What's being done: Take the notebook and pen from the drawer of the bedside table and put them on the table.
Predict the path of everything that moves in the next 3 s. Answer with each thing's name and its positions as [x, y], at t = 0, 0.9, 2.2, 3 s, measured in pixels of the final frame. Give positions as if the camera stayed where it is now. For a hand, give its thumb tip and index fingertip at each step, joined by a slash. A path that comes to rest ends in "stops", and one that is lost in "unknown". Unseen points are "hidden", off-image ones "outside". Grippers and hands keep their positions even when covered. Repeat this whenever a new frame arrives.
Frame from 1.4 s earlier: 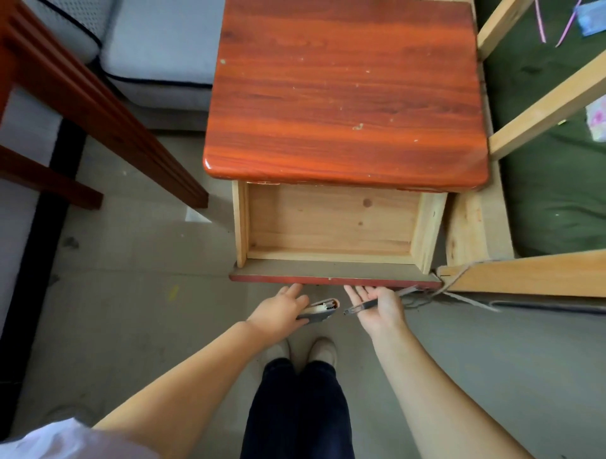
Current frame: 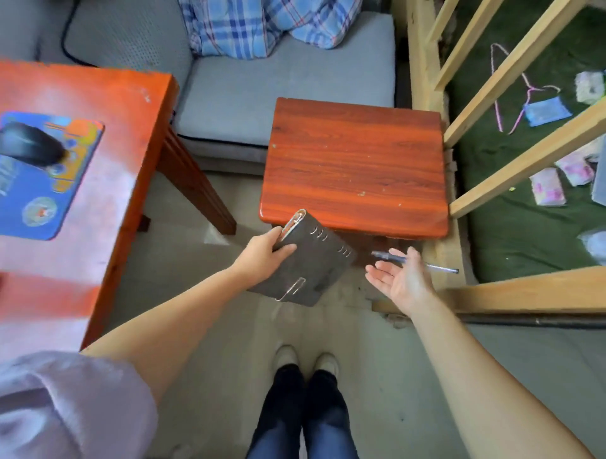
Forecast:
gray ring-bound notebook: [305, 260] outside outside outside
black pen: [415, 262] outside hidden outside
left hand: [292, 245]/[278, 249] outside outside outside
right hand: [404, 249]/[386, 252] outside outside outside

